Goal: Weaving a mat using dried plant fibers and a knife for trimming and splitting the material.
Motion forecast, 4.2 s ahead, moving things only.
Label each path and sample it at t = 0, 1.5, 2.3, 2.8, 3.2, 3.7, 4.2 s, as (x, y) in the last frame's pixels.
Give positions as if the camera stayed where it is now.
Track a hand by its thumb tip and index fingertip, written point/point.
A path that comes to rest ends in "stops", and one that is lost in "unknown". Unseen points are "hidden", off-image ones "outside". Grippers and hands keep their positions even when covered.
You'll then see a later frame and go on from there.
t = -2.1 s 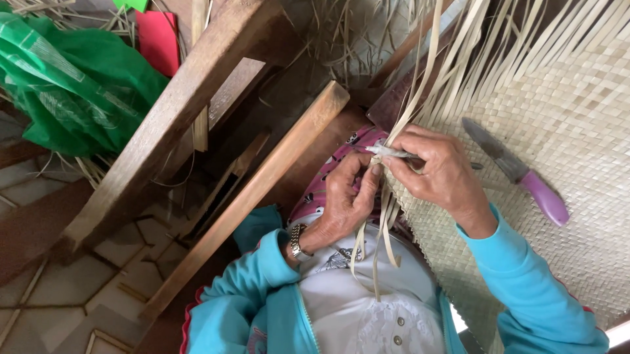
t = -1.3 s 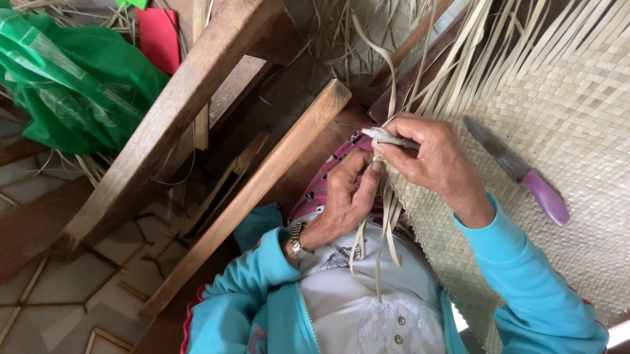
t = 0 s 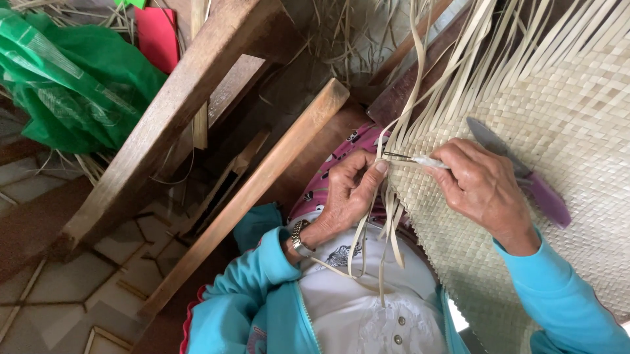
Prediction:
slim metal weaving tool with white wrapping: (453, 168) (457, 171) (455, 173) (477, 180) (492, 143) (477, 145) (491, 128)
left hand: (383, 163)/(381, 175) (371, 161)/(377, 164) (380, 171)/(378, 174) (381, 173)/(378, 176) (381, 173)/(377, 178) (383, 174)/(380, 179) (377, 171)/(373, 185)
right hand: (426, 168)/(438, 166) (426, 171)/(440, 168) (417, 174)/(431, 163) (437, 165)/(432, 166) (459, 150)/(426, 146) (441, 160)/(422, 153) (455, 142)/(420, 145)

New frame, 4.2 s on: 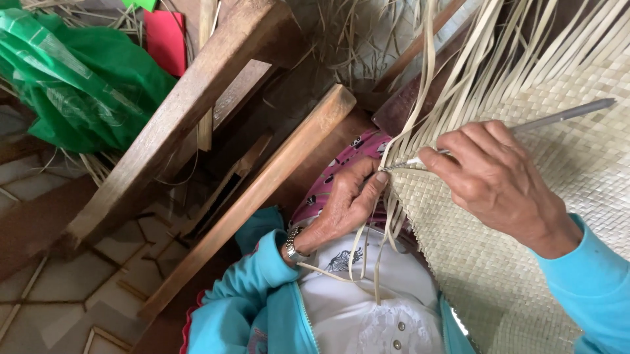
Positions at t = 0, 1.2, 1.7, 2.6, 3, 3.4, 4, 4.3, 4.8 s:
slim metal weaving tool with white wrapping: (497, 135) (482, 167) (488, 166) (466, 192) (434, 219) (432, 218) (460, 199) (458, 186) (490, 133)
woven plant-fiber mat with loose strands: (539, 167) (537, 165) (539, 167) (553, 171) (555, 177) (553, 178) (551, 176) (546, 175) (546, 168)
left hand: (384, 174)/(379, 188) (382, 174)/(378, 188) (377, 170)/(380, 159) (383, 176)/(383, 168) (382, 178)/(388, 180) (383, 174)/(388, 183) (378, 175)/(377, 186) (383, 180)/(380, 190) (382, 174)/(376, 187)
right hand: (460, 148)/(427, 150) (426, 176)/(424, 174) (437, 167)/(440, 163) (436, 182)/(433, 177) (416, 206)/(413, 203) (406, 199)/(407, 197) (419, 185)/(417, 169) (405, 178)/(409, 163) (419, 154)/(416, 156)

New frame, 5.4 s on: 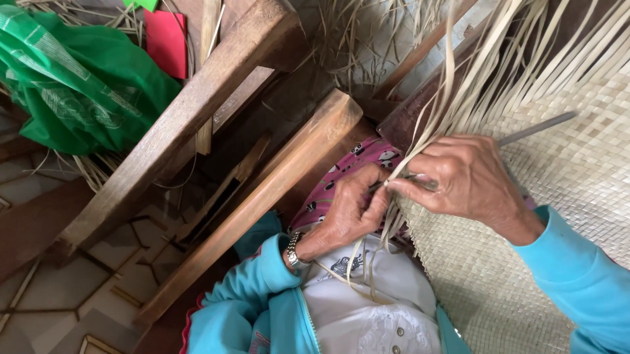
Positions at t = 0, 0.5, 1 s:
slim metal weaving tool with white wrapping: (476, 150) (494, 164) (507, 153)
woven plant-fiber mat with loose strands: (541, 172) (548, 178) (552, 182)
left hand: (384, 186)/(385, 193) (387, 182)/(381, 184) (376, 171)/(382, 168)
right hand: (394, 186)/(423, 179) (393, 192)/(434, 175) (412, 157)/(448, 167)

